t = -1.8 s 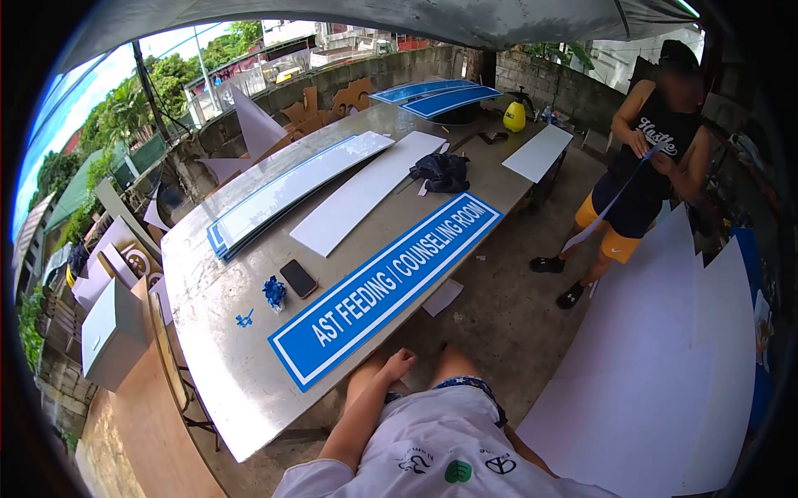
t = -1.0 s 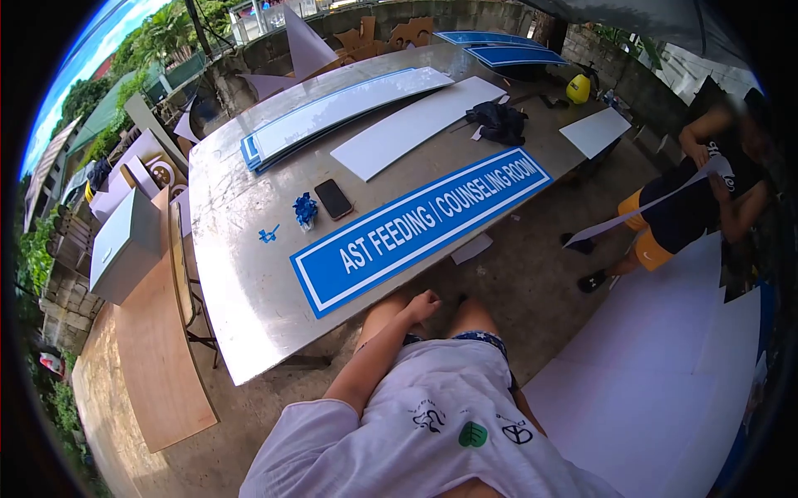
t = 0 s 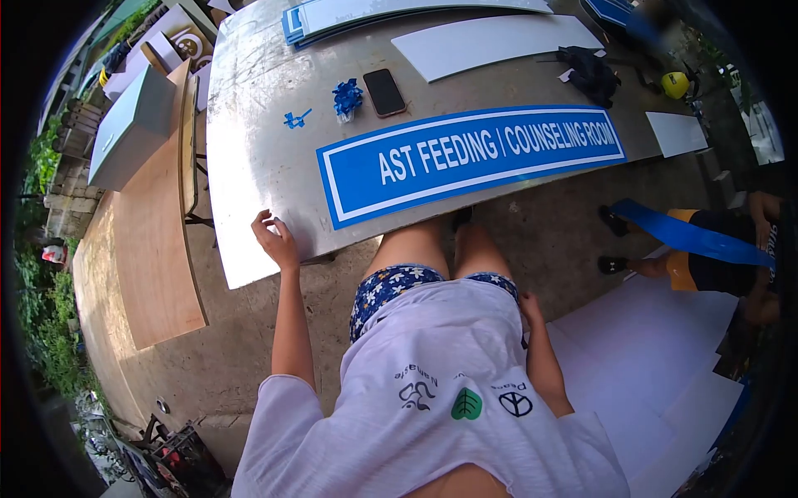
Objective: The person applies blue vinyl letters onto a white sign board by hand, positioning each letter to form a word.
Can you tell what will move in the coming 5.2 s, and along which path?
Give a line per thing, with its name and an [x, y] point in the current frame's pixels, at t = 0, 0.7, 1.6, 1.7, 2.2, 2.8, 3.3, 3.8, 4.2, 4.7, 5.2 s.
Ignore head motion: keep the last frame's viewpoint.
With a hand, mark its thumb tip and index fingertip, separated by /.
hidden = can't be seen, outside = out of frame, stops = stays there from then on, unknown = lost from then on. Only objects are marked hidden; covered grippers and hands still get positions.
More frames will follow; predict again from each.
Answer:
left hand: [277, 219]/[267, 210] [278, 218]/[264, 213] [373, 288]/[380, 278] [375, 286]/[379, 278] [371, 253]/[368, 252] [437, 262]/[435, 247] [459, 251]/[450, 241] [503, 248]/[486, 234] [475, 256]/[463, 249] [478, 266]/[473, 261] [495, 300]/[496, 291]
right hand: [516, 296]/[514, 295] [496, 350]/[496, 352] [511, 317]/[516, 308] [511, 313]/[518, 305] [516, 300]/[524, 291] [493, 283]/[492, 270] [491, 280]/[490, 277] [522, 297]/[523, 297] [508, 285]/[514, 291] [495, 282]/[504, 278] [504, 286]/[512, 280]

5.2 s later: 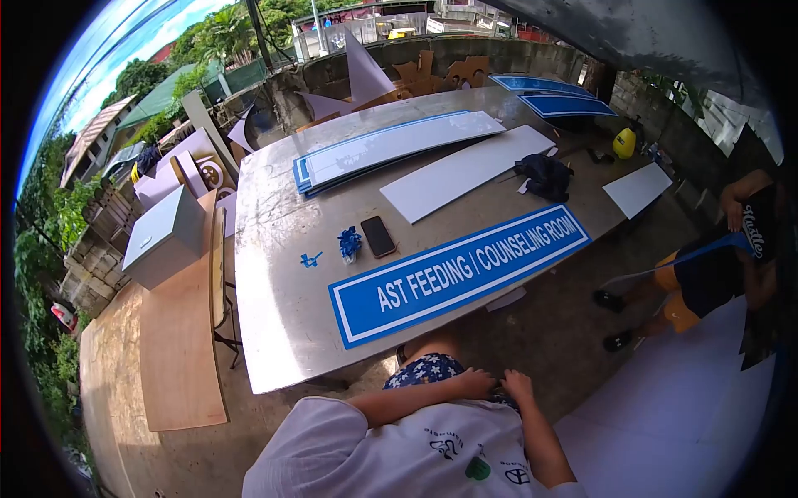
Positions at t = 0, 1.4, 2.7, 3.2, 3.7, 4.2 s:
left hand: [488, 393]/[488, 386] [317, 249]/[325, 248] unknown
right hand: [500, 383]/[507, 377] [381, 302]/[378, 293] stops

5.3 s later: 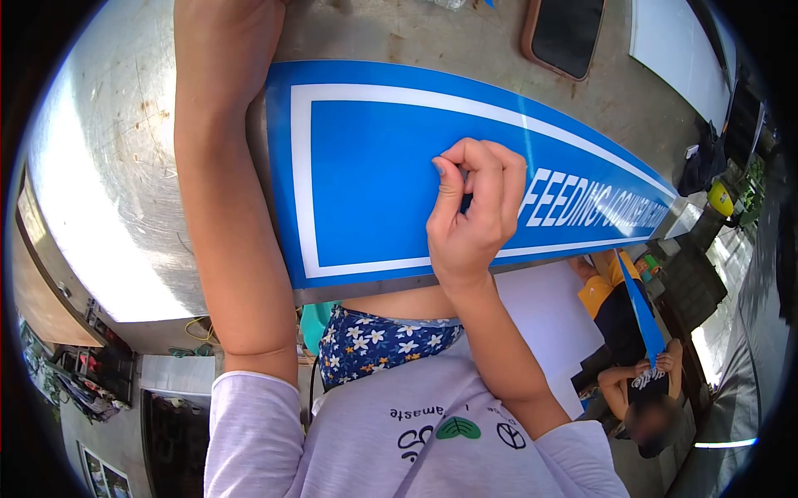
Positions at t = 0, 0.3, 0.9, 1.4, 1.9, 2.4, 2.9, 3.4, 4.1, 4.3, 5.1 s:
blue vinyl letter E cutout: hidden hidden hidden [433, 162] [442, 169] [428, 174] [420, 202] [419, 200] [418, 202] [418, 206] [427, 237]
right hand: [440, 155]/[451, 150] [443, 154]/[450, 153] [445, 156]/[453, 153] [442, 159]/[447, 164] [447, 167]/[463, 155] [435, 176]/[441, 167] [442, 210]/[447, 202] [435, 243]/[446, 225] [431, 203]/[448, 206] [431, 207]/[454, 194] [444, 231]/[482, 156]

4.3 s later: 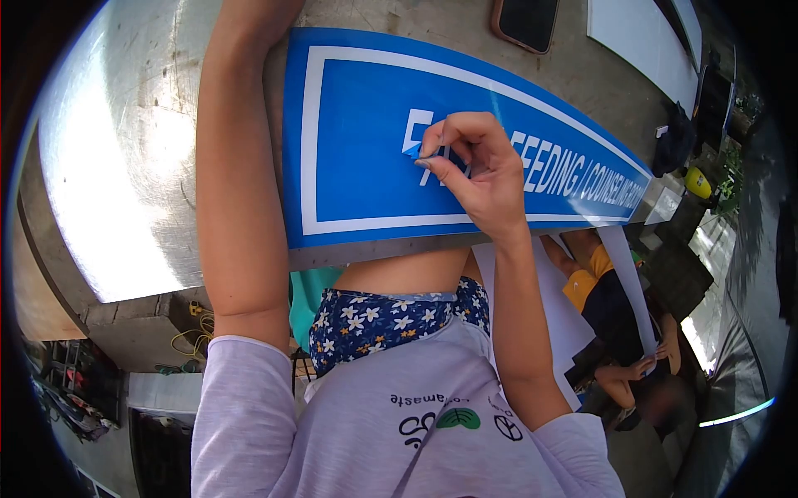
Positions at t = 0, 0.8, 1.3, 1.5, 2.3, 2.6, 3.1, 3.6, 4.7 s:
blue vinyl letter E cutout: [414, 152] [423, 177] [425, 181] [444, 175] outside hidden hidden hidden hidden
right hand: [423, 160]/[444, 143] [437, 179]/[466, 108] [450, 180]/[467, 106] [457, 177]/[472, 102] outside outside unknown

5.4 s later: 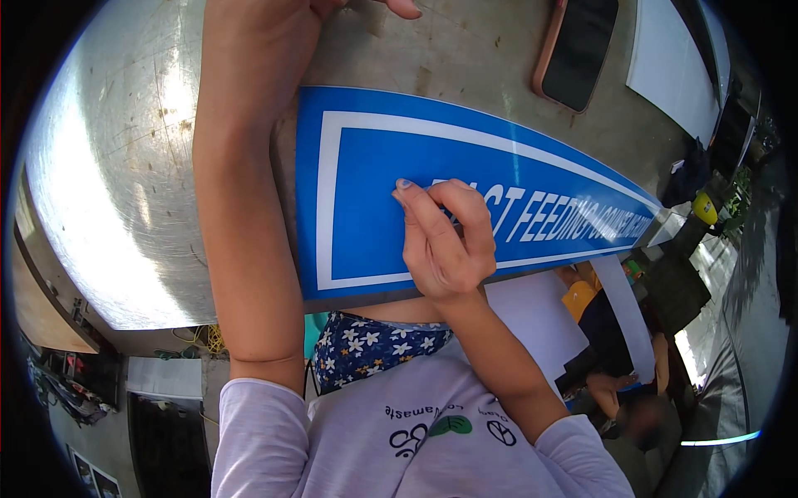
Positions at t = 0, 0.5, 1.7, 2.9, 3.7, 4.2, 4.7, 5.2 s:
blue vinyl letter R cutout: hidden hidden hidden hidden [395, 176] [399, 184] [396, 186] [398, 203]
right hand: [403, 191]/[407, 180] [400, 189]/[408, 176] [405, 181]/[408, 172] [396, 179]/[408, 173] [399, 171]/[407, 169] [403, 172]/[405, 177] [403, 179]/[405, 178] [414, 204]/[417, 200]

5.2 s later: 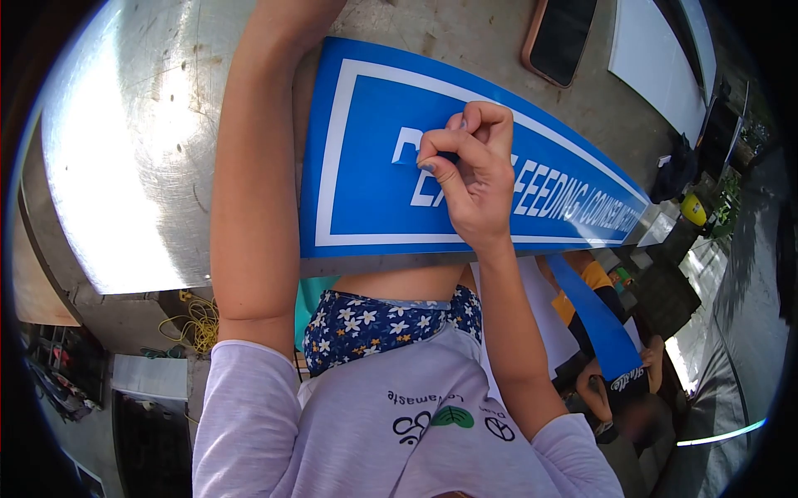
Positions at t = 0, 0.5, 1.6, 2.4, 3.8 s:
blue vinyl letter R cutout: [407, 156] [401, 172] [413, 204] [449, 156] hidden
right hand: [421, 158]/[425, 153] [412, 185]/[415, 178] [437, 228]/[436, 206] [498, 167]/[474, 138] [596, 226]/[663, 227]

